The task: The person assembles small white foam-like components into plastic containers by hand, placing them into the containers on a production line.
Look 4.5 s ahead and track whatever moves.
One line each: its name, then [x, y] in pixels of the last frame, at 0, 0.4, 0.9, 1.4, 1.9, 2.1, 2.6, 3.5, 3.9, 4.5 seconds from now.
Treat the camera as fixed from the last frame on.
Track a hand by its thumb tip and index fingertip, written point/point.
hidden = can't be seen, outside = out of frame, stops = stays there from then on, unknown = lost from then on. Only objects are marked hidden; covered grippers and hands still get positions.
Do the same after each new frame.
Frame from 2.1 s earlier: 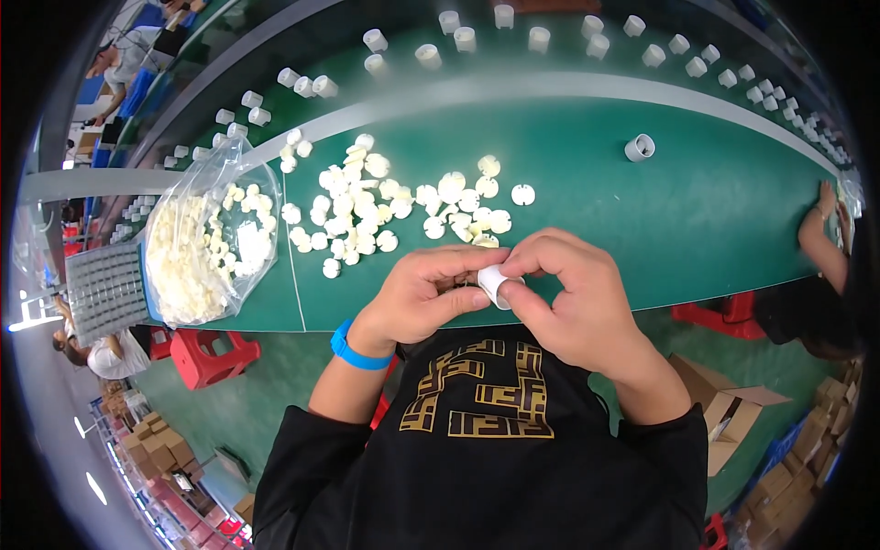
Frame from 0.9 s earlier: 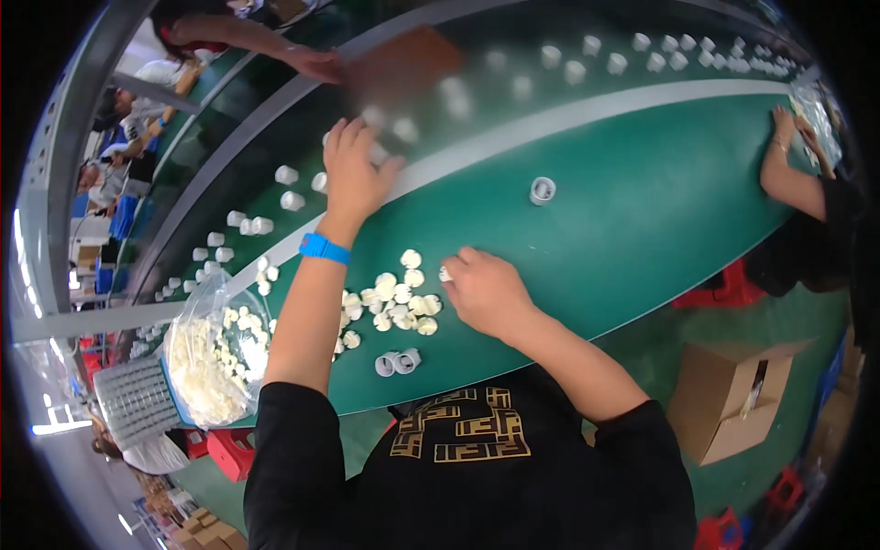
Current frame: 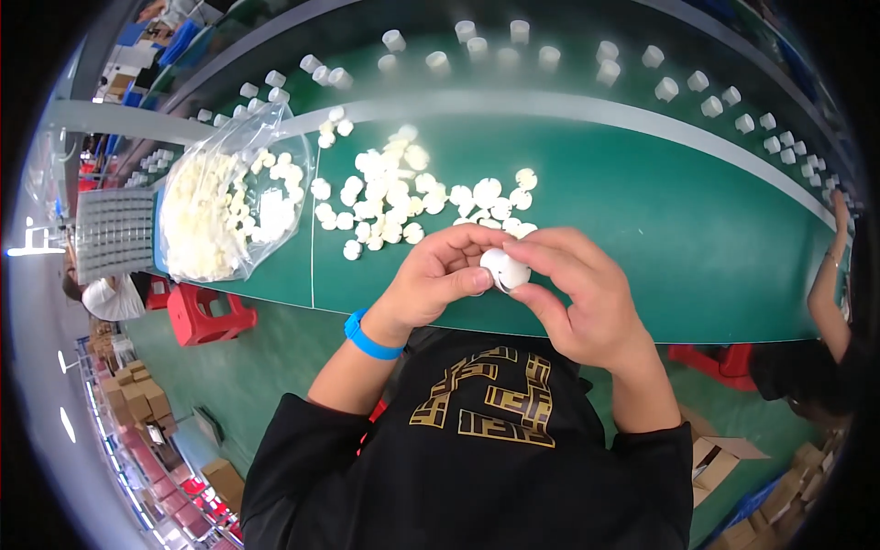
white cylindrical plastic housing: [499, 268] [479, 287] [483, 294] [503, 274] hidden hidden hidden hidden hidden hidden
white cylindrical plastic housing: [444, 278] [444, 278] [444, 278] [444, 278] [444, 278] [444, 278] [444, 278] [442, 251] [454, 283] [458, 305]
small white round insert: [512, 271] [468, 300] [472, 305] hidden hidden hidden hidden hidden hidden hidden
small white round insert: hidden hidden hidden hidden [520, 232] [523, 229] [554, 219] [514, 244] [469, 286] [461, 314]
left hand: [486, 274]/[507, 237] [467, 285]/[498, 254] [470, 296]/[500, 261] [504, 290]/[524, 244] [515, 80]/[514, 50] [526, 65]/[527, 41] [437, 284]/[442, 246] [449, 275]/[437, 226] [435, 286]/[468, 257] [435, 302]/[473, 278]
right hand: [519, 288]/[512, 245] [498, 311]/[479, 274] [502, 298]/[493, 284] [514, 271]/[516, 263] [537, 241]/[537, 211] [528, 248]/[530, 231] [574, 231]/[577, 213] [516, 269]/[510, 225] [485, 303]/[463, 264] [480, 326]/[454, 296]

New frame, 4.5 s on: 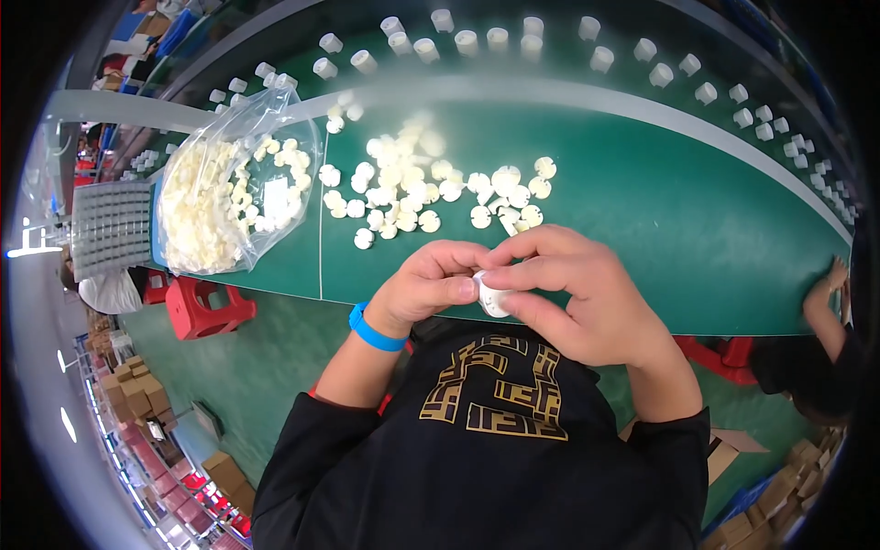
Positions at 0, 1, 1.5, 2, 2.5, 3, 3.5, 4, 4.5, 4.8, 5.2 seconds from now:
white cylindrical plastic housing: [490, 291] [517, 20] hidden hidden hidden hidden hidden hidden hidden hidden hidden
white cylindrical plastic housing: [494, 269] [494, 269] [494, 269] [506, 272] [509, 289] [533, 288] [517, 119] [536, 60] hidden hidden hidden
small white round insert: hidden [532, 239] [560, 232] [549, 269] [516, 295] hidden hidden hidden hidden hidden hidden
small white round insert: hidden hidden hidden hidden hidden hidden hidden hidden [591, 185] [542, 169] hidden
left hand: [464, 288]/[501, 264] [533, 56]/[530, 32] [485, 174]/[485, 134] [502, 290]/[507, 254] [500, 303]/[516, 265] [514, 300]/[538, 266] [517, 129]/[522, 92] [532, 71]/[540, 41] [375, 164]/[347, 124] [396, 252]/[334, 198] [413, 206]/[357, 140]
right hand: [512, 313]/[490, 281] [533, 262]/[533, 239] [571, 235]/[577, 229] [552, 289]/[545, 249] [527, 311]/[520, 278] [534, 281]/[545, 265] [555, 223]/[562, 202] [514, 237]/[518, 227] [586, 211]/[596, 201] [525, 228]/[544, 151] [447, 242]/[458, 150]

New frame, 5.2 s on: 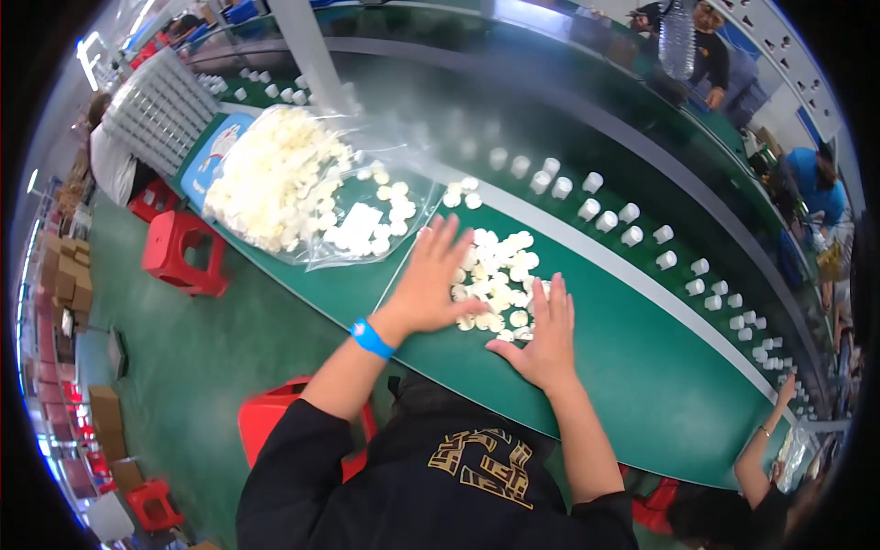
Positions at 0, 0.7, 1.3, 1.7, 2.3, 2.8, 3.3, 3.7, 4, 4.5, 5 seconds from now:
pile of white round inserts: [498, 282] [460, 273] [463, 272] [482, 275] [550, 308] [617, 340] stops
left hand: [482, 305]/[471, 229] [425, 293]/[432, 223] [437, 308]/[436, 221] [459, 337]/[473, 248] [537, 360]/[569, 290] [598, 387]/[637, 321] [595, 350]/[627, 292] [569, 392]/[610, 324] [430, 229]/[410, 206] [302, 171]/[288, 151] [275, 187]/[279, 172]
right hand: [491, 345]/[540, 280] [451, 329]/[515, 269] [456, 323]/[513, 249] [461, 331]/[506, 262] [531, 343]/[569, 289] [596, 370]/[639, 330] unknown

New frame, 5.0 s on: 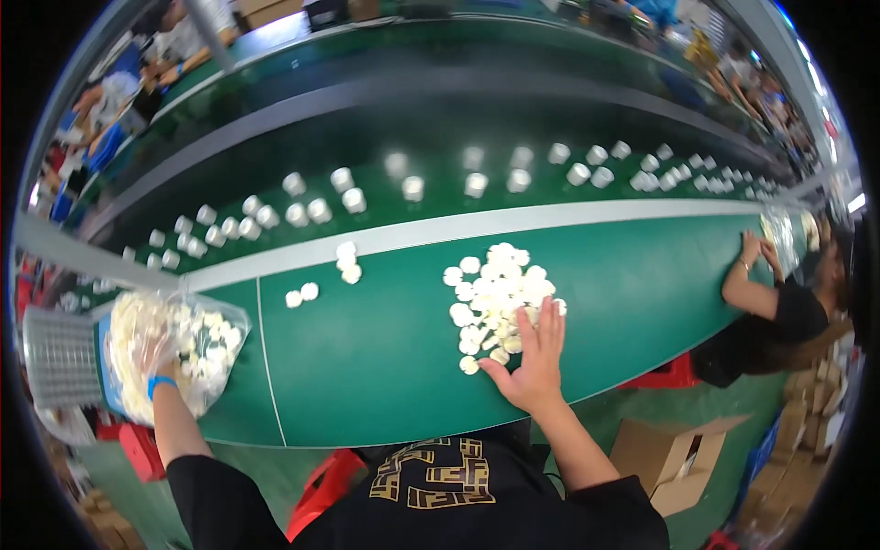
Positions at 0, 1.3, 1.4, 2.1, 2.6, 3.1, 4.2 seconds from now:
pile of white round inserts: [503, 300] [503, 300] [503, 300] [503, 300] [503, 300] [491, 305] [460, 325]
handful of white round inserts: hidden [370, 320] [392, 315] [394, 320] [388, 317] [384, 324] hidden
left hand: [166, 355]/[162, 339] [377, 328]/[360, 295] [398, 329]/[383, 291] [390, 371]/[361, 305] [375, 358]/[329, 299] [363, 331]/[333, 269] [388, 290]/[346, 237]
right hand: [485, 360]/[525, 306] [477, 366]/[504, 313] [451, 372]/[465, 316] [443, 371]/[445, 315] [414, 381]/[409, 325] [509, 322]/[547, 272] [501, 366]/[514, 294]

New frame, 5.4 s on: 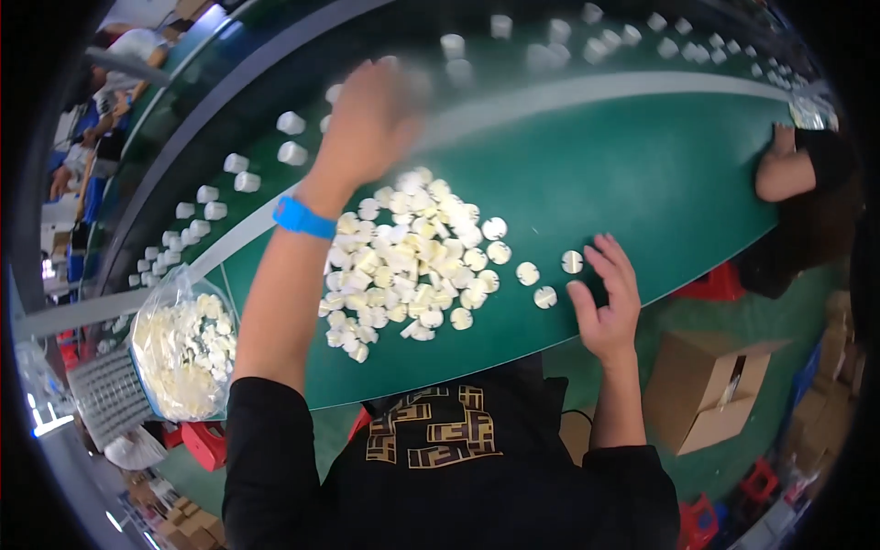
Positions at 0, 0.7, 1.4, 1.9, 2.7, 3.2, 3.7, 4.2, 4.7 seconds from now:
white cylindrical plastic housing: hidden [398, 129] [290, 269] [331, 305] [339, 327] [349, 317] [333, 245] [406, 97] hidden
small white round insert: [572, 261] [586, 251] [606, 233] [330, 317] hidden hidden hidden hidden hidden
small white round insert: [546, 297] [546, 297] [546, 297] [546, 297] [546, 297] [546, 297] [548, 294] [550, 291] [561, 278]
left hand: [415, 115]/[404, 71] [406, 138]/[399, 107] [284, 286]/[282, 253] [323, 320]/[335, 277] [338, 339]/[351, 292] [344, 330]/[357, 286] [349, 258]/[330, 231] [409, 107]/[402, 84] [442, 96]/[439, 68]
right hand: [578, 283]/[590, 249] [594, 250]/[601, 238] [600, 238]/[618, 224] [340, 337]/[319, 305] [350, 332]/[337, 319] [358, 316]/[364, 310] [487, 296]/[492, 285] [550, 301]/[559, 288] [563, 295]/[580, 265]

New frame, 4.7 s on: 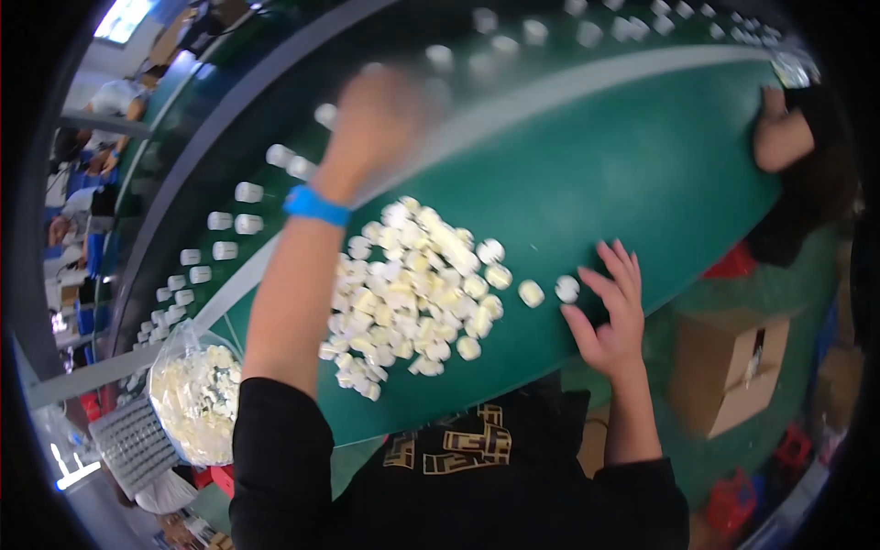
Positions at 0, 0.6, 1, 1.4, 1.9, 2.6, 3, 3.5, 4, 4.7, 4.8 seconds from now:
white cylindrical plastic housing: hidden [376, 391] [378, 416] [373, 424] [388, 412] [413, 363] [338, 154] hidden hidden hidden hidden
white cylindrical plastic housing: hidden hidden hidden hidden hidden [366, 135] [366, 135] [361, 133] [327, 329] [345, 356] [356, 360]
small white round insert: [567, 289] [517, 346] [379, 434] [376, 437] hidden hidden hidden hidden hidden hidden hidden
small white round insert: [531, 293] [531, 293] [531, 293] [531, 293] [531, 293] [531, 293] [535, 291] [550, 255] [548, 235] [456, 305] [395, 349]
left hand: [416, 114]/[408, 84] [379, 411]/[361, 362] [376, 434]/[373, 393] [376, 431]/[376, 388] [387, 420]/[392, 374] [417, 378]/[416, 347] [345, 168]/[331, 134] [366, 138]/[361, 111] [362, 325]/[330, 291] [391, 336]/[366, 305] [401, 343]/[378, 312]
right hand: [572, 305]/[585, 273] [516, 362]/[520, 332] [393, 445]/[368, 428] [392, 446]/[369, 433] [392, 417]/[389, 411] [435, 369]/[438, 354] [537, 305]/[539, 292] [565, 253]/[565, 252] [549, 241]/[559, 220] [463, 323]/[455, 286] [417, 354]/[387, 335]

